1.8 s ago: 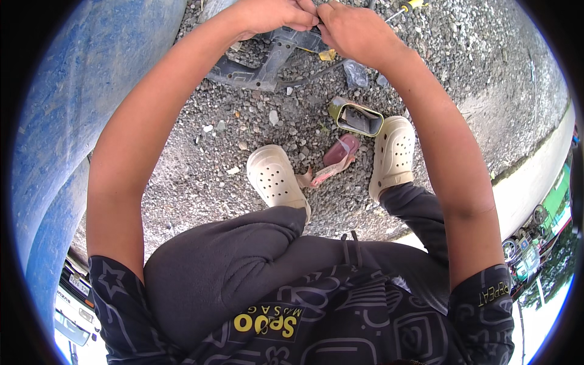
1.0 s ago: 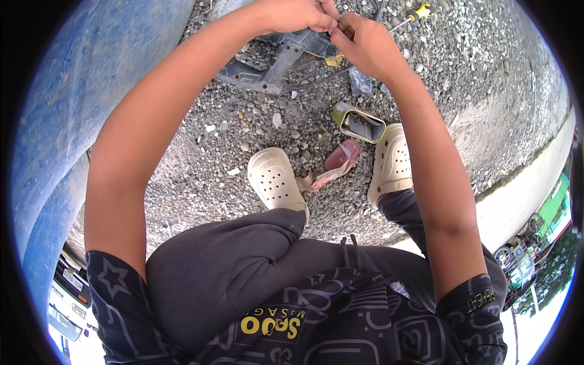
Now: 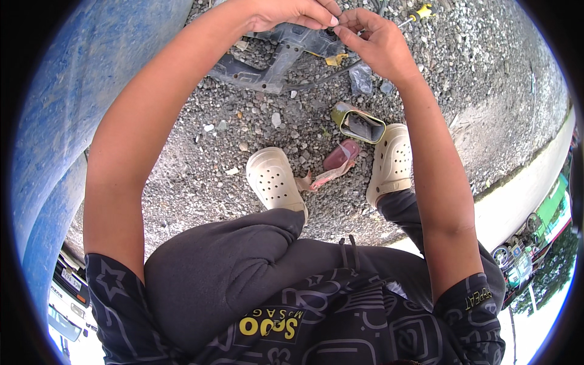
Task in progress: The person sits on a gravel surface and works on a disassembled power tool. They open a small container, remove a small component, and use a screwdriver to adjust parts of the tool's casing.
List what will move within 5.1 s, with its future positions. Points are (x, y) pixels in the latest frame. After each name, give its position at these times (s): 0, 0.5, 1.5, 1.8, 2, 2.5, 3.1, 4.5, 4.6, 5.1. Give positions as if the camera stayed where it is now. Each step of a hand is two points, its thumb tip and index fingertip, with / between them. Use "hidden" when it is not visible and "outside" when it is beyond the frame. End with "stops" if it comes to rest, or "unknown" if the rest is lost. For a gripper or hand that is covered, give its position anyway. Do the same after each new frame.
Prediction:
left hand: (331, 19)/(334, 16) (329, 12)/(337, 12) (328, 26)/(333, 22) stops
right hand: (337, 30)/(339, 24) (349, 26)/(340, 20) (335, 36)/(338, 25) stops

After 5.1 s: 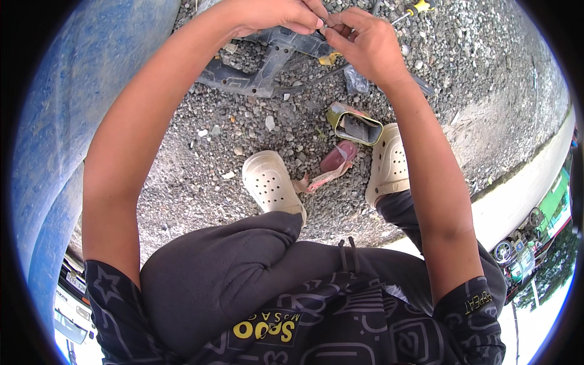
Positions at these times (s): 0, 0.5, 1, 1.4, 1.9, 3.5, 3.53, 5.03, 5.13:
left hand: (317, 23)/(321, 19) (311, 16)/(314, 13) (312, 14)/(314, 12) (310, 15)/(311, 13) (307, 20)/(307, 16) (306, 20)/(309, 17) (305, 20)/(309, 18) (304, 23)/(308, 22) (303, 24)/(307, 23)

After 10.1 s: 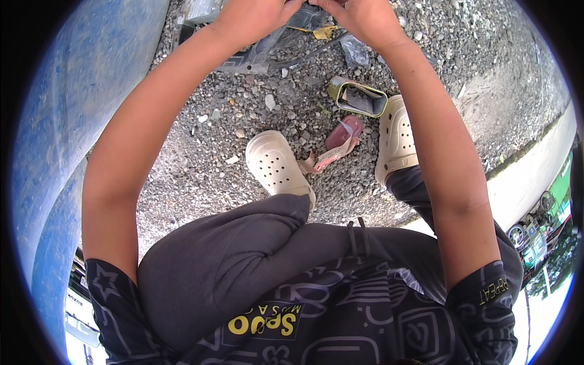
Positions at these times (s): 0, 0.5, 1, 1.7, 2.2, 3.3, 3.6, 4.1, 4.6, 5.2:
left hand: outside (302, 3)/outside (305, 4)/(301, 1) (303, 6)/(296, 5) (304, 7)/(295, 7) (293, 0)/outside (297, 1)/outside outside outside outside
right hand: outside (318, 2)/outside (323, 4)/outside (322, 6)/(328, 2) (328, 7)/(330, 1) (323, 8)/(328, 5) (324, 5)/outside (320, 3)/(331, 0) (325, 2)/outside (313, 1)/outside

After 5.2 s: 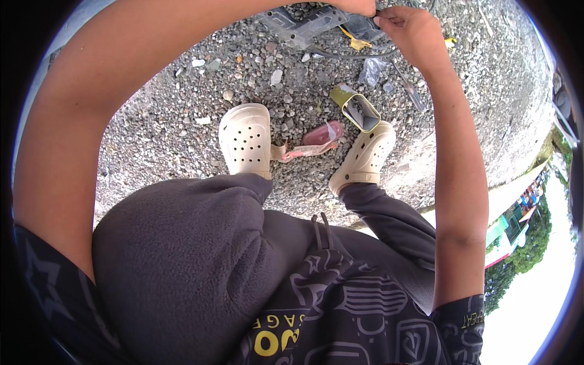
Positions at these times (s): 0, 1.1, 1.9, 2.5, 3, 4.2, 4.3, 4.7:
black-handled metal screwdriver tool: (411, 91) (411, 91) (411, 91) (416, 92) (420, 93) (431, 33) (432, 33) (425, 29)
left hand: (372, 15)/outside (364, 9)/(367, 1) (364, 13)/(368, 1) (363, 17)/(367, 8) (362, 16)/(368, 9) (364, 16)/(372, 11) stops
right hand: (375, 18)/(382, 16) (376, 20)/(383, 23) (380, 21)/(385, 18) (406, 35)/(407, 43) (417, 99)/(425, 90) (460, 48)/(446, 32) (459, 47)/(445, 32) (447, 41)/(435, 22)

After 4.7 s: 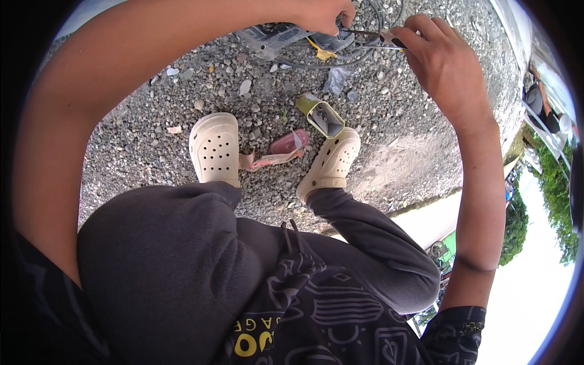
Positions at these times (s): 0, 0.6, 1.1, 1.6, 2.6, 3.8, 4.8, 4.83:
right hand: (408, 47)/(397, 31) (403, 49)/(409, 31) (399, 44)/(412, 31) (384, 33)/(401, 24) (393, 34)/(409, 28) (391, 36)/(411, 39) stops

